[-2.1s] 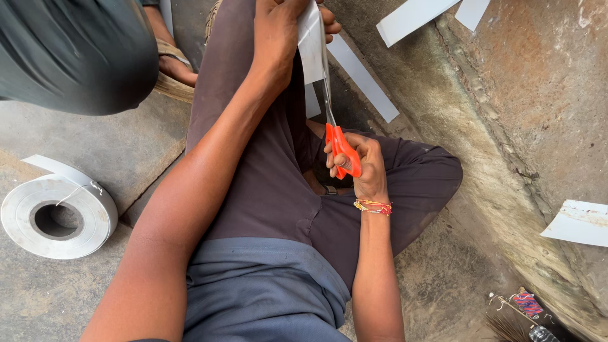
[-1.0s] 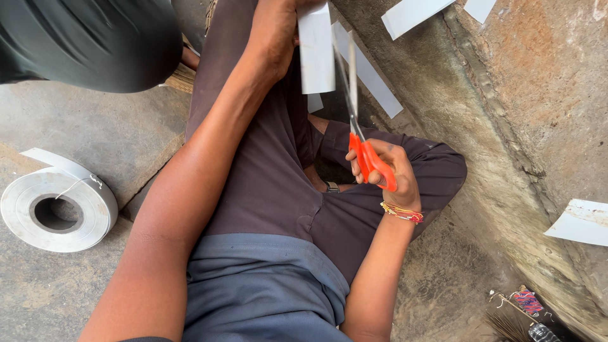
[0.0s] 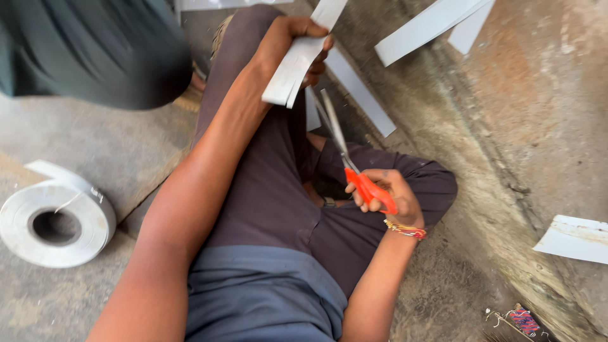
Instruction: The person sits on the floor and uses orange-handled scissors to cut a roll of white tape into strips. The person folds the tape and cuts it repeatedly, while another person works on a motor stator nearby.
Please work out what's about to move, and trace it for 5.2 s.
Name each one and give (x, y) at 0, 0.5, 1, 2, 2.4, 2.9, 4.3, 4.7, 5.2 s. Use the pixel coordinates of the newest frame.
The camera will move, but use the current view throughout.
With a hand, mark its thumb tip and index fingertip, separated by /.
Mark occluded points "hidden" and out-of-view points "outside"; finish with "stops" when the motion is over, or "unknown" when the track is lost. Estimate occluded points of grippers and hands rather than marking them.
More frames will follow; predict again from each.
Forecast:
orange-handled scissors: (346, 160) (341, 156) (334, 158) (333, 158) (333, 158) (334, 159) (333, 156) stops
folded white tape strip: (306, 49) (331, 69) (338, 80) (340, 88) (340, 88) (340, 87) (341, 84) (346, 97) (346, 96)
left hand: (324, 27)/(324, 49) (345, 57)/(349, 74) (357, 75)/(358, 92) (358, 85)/(357, 100) (358, 84)/(357, 100) (357, 84)/(357, 99) (357, 80)/(358, 95) (363, 94)/(359, 110) (364, 91)/(363, 107)
right hand: (377, 205)/(351, 187) (384, 200)/(350, 186) (364, 203)/(345, 189) (354, 204)/(343, 186) (356, 200)/(343, 185) (356, 202)/(345, 187) (369, 199)/(344, 187) (369, 198)/(344, 187) (364, 201)/(346, 188)

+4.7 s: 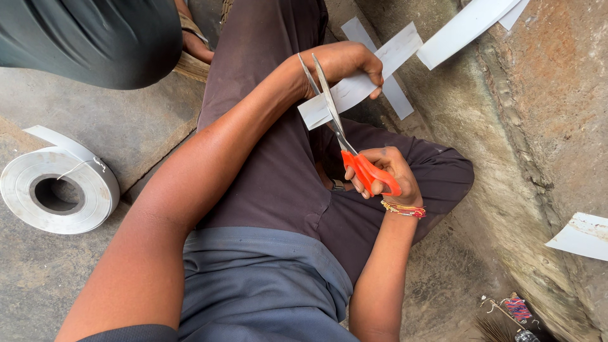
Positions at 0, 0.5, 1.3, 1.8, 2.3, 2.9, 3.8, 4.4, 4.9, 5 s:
orange-handled scissors: (343, 142) (343, 140) (344, 137) (345, 137) (421, 115) (412, 112) (424, 105) (402, 135) (461, 120) (471, 132)
folded white tape strip: (361, 80) (361, 78) (363, 77) (373, 67) (363, 46) (351, 106) (378, 80) (387, 91) (393, 100) (393, 100)
left hand: (379, 77)/(373, 95) (381, 74)/(378, 91) (380, 73)/(378, 90) (381, 70)/(381, 88) (375, 61)/(382, 60) (432, 77)/(453, 70) (358, 75)/(375, 55) (348, 119)/(344, 106) (370, 114)/(362, 99) (371, 110)/(359, 99)
right hand: (380, 189)/(352, 175) (374, 191)/(354, 177) (381, 188)/(352, 171) (372, 190)/(353, 174) (410, 162)/(392, 145) (415, 152)/(383, 142) (411, 139)/(399, 117) (394, 110)/(396, 98) (435, 128)/(430, 116) (438, 136)/(430, 125)

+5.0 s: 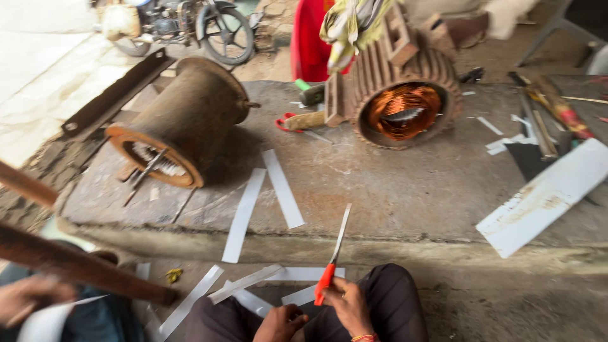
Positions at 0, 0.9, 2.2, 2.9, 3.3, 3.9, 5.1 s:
orange-handled scissors: (333, 263) (304, 283) (311, 311) (315, 302) (315, 303) (319, 308) (310, 311)
left hand: (303, 315)/(298, 317) (303, 314)/(301, 296) (304, 317)/(299, 325) (305, 318)/(297, 326) (305, 330)/(298, 329) outside/(300, 336) outside
right hand: (321, 287)/(318, 286) (309, 314)/(306, 305) (310, 318)/(325, 320) (320, 314)/(321, 312) (320, 326)/(319, 323) (323, 327)/(322, 319) (313, 329)/(311, 323)

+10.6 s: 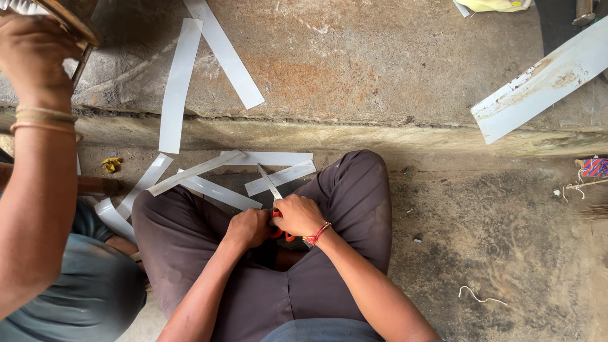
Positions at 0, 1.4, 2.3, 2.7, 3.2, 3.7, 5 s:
pale wooden stick: hidden outside outside outside outside outside (343, 69)
right hand: (277, 218)/(282, 215) (276, 218)/(281, 213) (275, 219)/(282, 213) (277, 219)/(284, 214) (276, 219)/(284, 214) (276, 220)/(282, 212) (317, 92)/(336, 64)

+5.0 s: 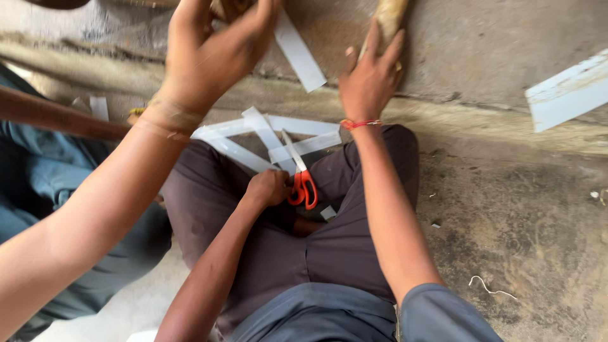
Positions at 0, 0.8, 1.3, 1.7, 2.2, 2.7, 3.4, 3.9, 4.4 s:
pale wooden stick: (388, 24) outside outside outside stops
long white tape strip: (295, 46) (295, 46) (295, 46) (295, 46) (276, 31) (265, 60) (239, 179) (233, 191) (206, 168)
left hand: (293, 191)/(286, 185) (288, 191)/(285, 183) (288, 185)/(286, 180) (289, 186)/(288, 181) (295, 184)/(292, 180) (265, 134)/(279, 130) (211, 124)/(231, 126) (180, 131)/(205, 127) (176, 149)/(177, 144)
right hand: (353, 50)/(380, 18) (436, 21)/outside (440, 12)/outside (374, 44)/(415, 8) (323, 79)/(320, 67) (294, 135)/(286, 130) (277, 227)/(269, 224) (265, 245)/(263, 226) (223, 197)/(225, 168)

